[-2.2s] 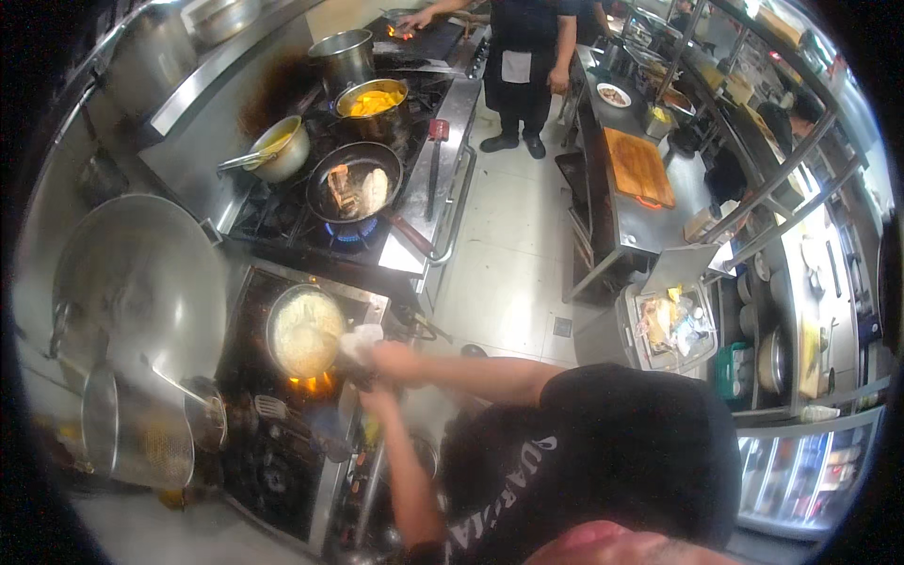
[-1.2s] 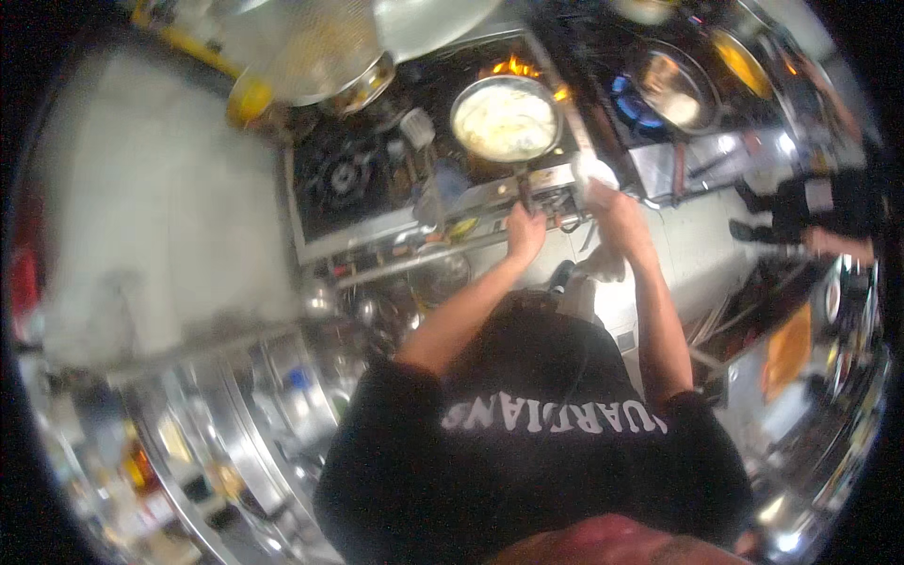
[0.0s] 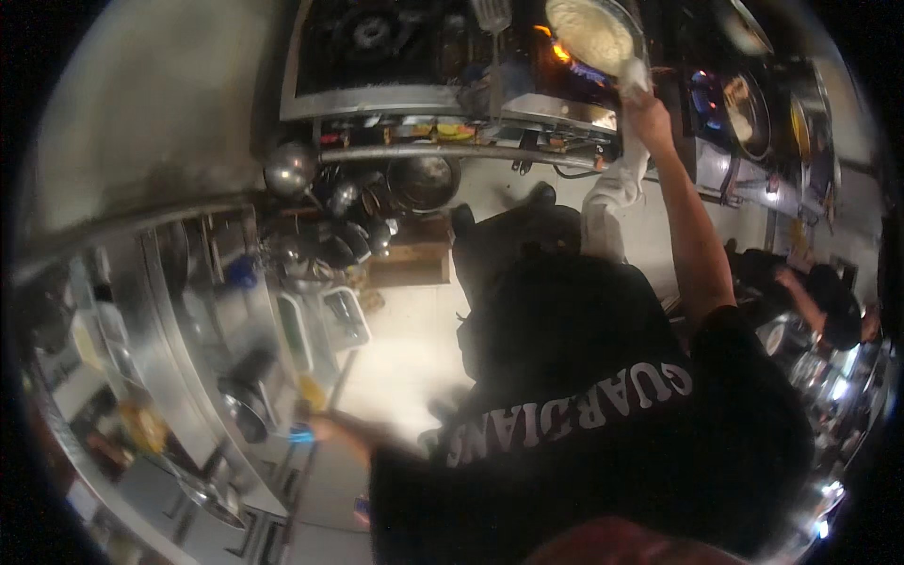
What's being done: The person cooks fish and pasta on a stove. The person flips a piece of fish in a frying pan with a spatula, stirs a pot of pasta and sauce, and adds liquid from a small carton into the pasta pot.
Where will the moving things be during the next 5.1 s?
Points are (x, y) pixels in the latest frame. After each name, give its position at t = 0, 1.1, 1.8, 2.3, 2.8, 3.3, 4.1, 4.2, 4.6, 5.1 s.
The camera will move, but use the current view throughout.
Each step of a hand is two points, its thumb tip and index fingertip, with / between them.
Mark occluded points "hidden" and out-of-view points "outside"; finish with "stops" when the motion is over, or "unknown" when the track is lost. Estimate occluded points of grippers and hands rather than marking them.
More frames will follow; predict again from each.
frying pan of creamy pasta: (593, 31) (593, 31) (593, 31) (593, 31) (593, 31) (593, 31) (593, 31) (593, 31) (588, 30) (614, 45)
small blue and white carton: (301, 431) (609, 4) (628, 17) (640, 25) (608, 32) (345, 340) (287, 435) stops
white kitchen towel: (634, 85) (674, 127) (672, 123) (671, 123) (654, 105) (660, 96) (643, 89) (655, 95) (655, 112) (664, 129)
metal stirring spoon: hidden (674, 91) (677, 84) (677, 84) hidden hidden (629, 50) (648, 54) (661, 75) (680, 100)
left hand: (298, 414)/(291, 429) outside (592, 4)/outside (599, 6)/outside (562, 34)/(553, 22) (359, 307)/(347, 307) (324, 391)/(320, 396) (342, 328)/(335, 331) (602, 134)/(598, 129) (610, 131)/(603, 134)
right hand: (632, 103)/(635, 89) (667, 154)/(674, 132) (665, 145)/(671, 126) (662, 144)/(670, 125) (650, 129)/(657, 114) (661, 115)/(666, 103) (642, 111)/(652, 98) (642, 109)/(652, 98) (651, 138)/(652, 116) (664, 160)/(664, 133)

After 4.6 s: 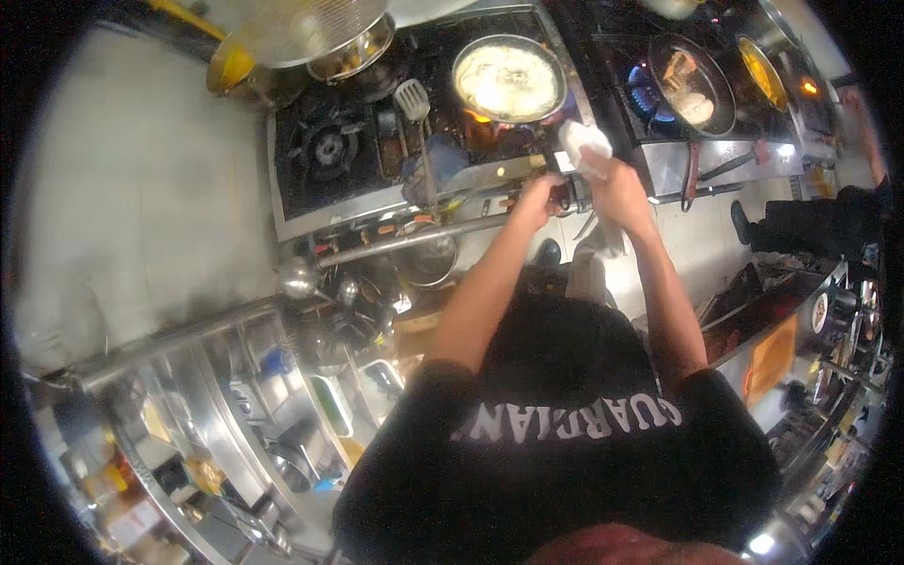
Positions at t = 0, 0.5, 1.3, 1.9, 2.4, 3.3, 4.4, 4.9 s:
frying pan of creamy pasta: (508, 79) (524, 89) (518, 95) (522, 80) stops
small blue and white carton: (329, 484) (329, 484) (329, 484) (329, 484) (329, 484) (329, 484) (365, 371) (525, 63)
white kitchen towel: (583, 144) (598, 159) (618, 144) (607, 134) (594, 136) (600, 151) (595, 141) (606, 149)
metal stirring spoon: (578, 102) (606, 119) (596, 91) (591, 88) (586, 94) hidden (581, 97) (597, 108)
left hand: (553, 179)/(551, 174) (554, 177)/(550, 181) (549, 193)/(543, 199) (535, 217)/(537, 211) (539, 187)/(553, 188) (484, 234)/(482, 232) (369, 373)/(375, 368) (469, 82)/(454, 76)
right hand: (586, 174)/(582, 149) (607, 191)/(599, 163) (611, 171)/(614, 147) (607, 162)/(608, 136) (599, 166)/(589, 141) (600, 180)/(600, 161) (597, 168)/(604, 148) (603, 178)/(611, 158)

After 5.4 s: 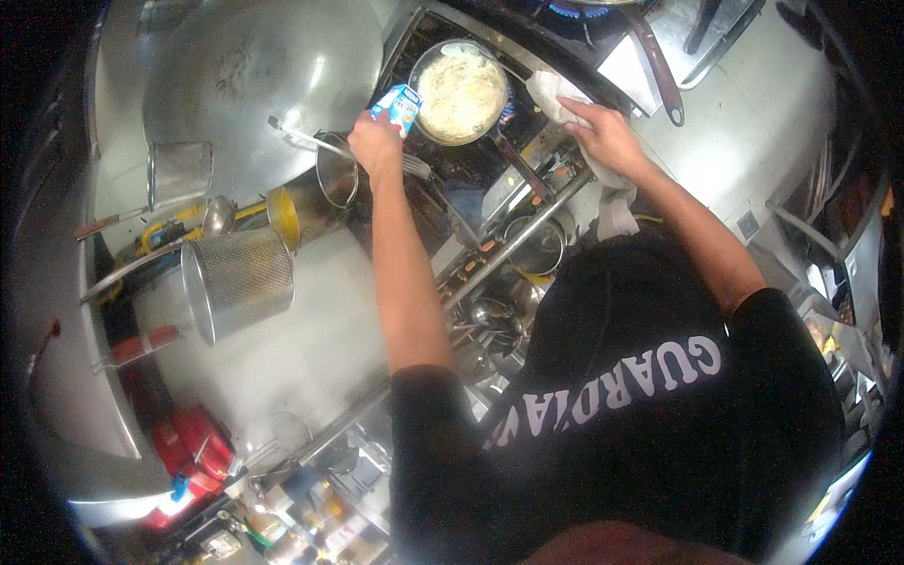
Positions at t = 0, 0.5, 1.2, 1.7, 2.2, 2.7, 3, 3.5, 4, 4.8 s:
small blue and white carton: (397, 110) (386, 113) (382, 119) (390, 122) (397, 110) (398, 114) (415, 128) (389, 105) (410, 106) (405, 120)
left hand: (386, 112)/(376, 120) (377, 111)/(370, 118) (374, 112)/(364, 113) (379, 113)/(370, 113) (386, 106)/(377, 108) (388, 109)/(380, 111) (406, 128)/(403, 127) (388, 108)/(367, 101) (403, 114)/(393, 105) (399, 119)/(386, 117)

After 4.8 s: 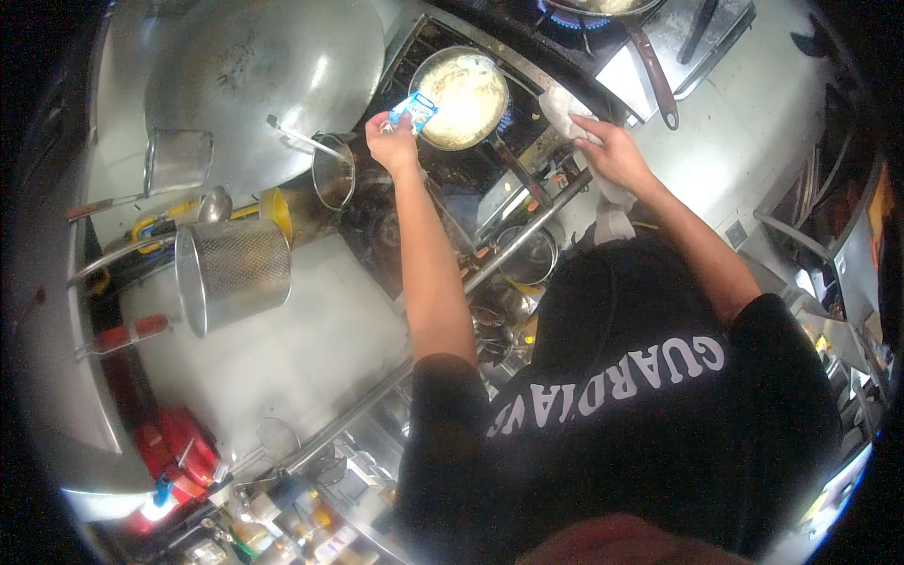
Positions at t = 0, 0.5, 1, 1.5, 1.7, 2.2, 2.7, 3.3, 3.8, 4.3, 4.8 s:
frying pan of creamy pasta: (459, 97) (459, 97) (459, 97) (459, 97) (459, 97) (459, 97) (459, 97) (459, 97) (459, 97) (457, 94) (476, 130)
small blue and white carton: (412, 114) (398, 106) (456, 143) (436, 123) (449, 128) (432, 142) (496, 252) (807, 378) hidden hidden hidden
white kitchen towel: (566, 114) (565, 112) (568, 110) (563, 111) (571, 107) (564, 106) (564, 88) (526, 73) (545, 85) (521, 109) (573, 154)
metal stirring spoon: (518, 82) (518, 80) (522, 77) (520, 84) (523, 77) (516, 87) hidden hidden hidden (482, 108) (518, 143)
left hand: (404, 116)/(390, 113) (394, 122)/(385, 117) (461, 155)/(440, 141) (437, 140)/(416, 127) (448, 150)/(425, 141) (458, 145)/(440, 140) (504, 248)/(487, 240) (816, 372)/(819, 370) (661, 392)/(656, 398) (532, 142)/(536, 149) (562, 204)/(558, 203)
right hand: (581, 140)/(574, 115) (578, 141)/(570, 117) (585, 139)/(578, 114) (583, 140)/(573, 115) (588, 138)/(579, 114) (588, 129)/(578, 107) (577, 103)/(565, 85) (540, 82)/(522, 72) (561, 94)/(550, 76) (553, 121)/(528, 107) (606, 187)/(578, 163)

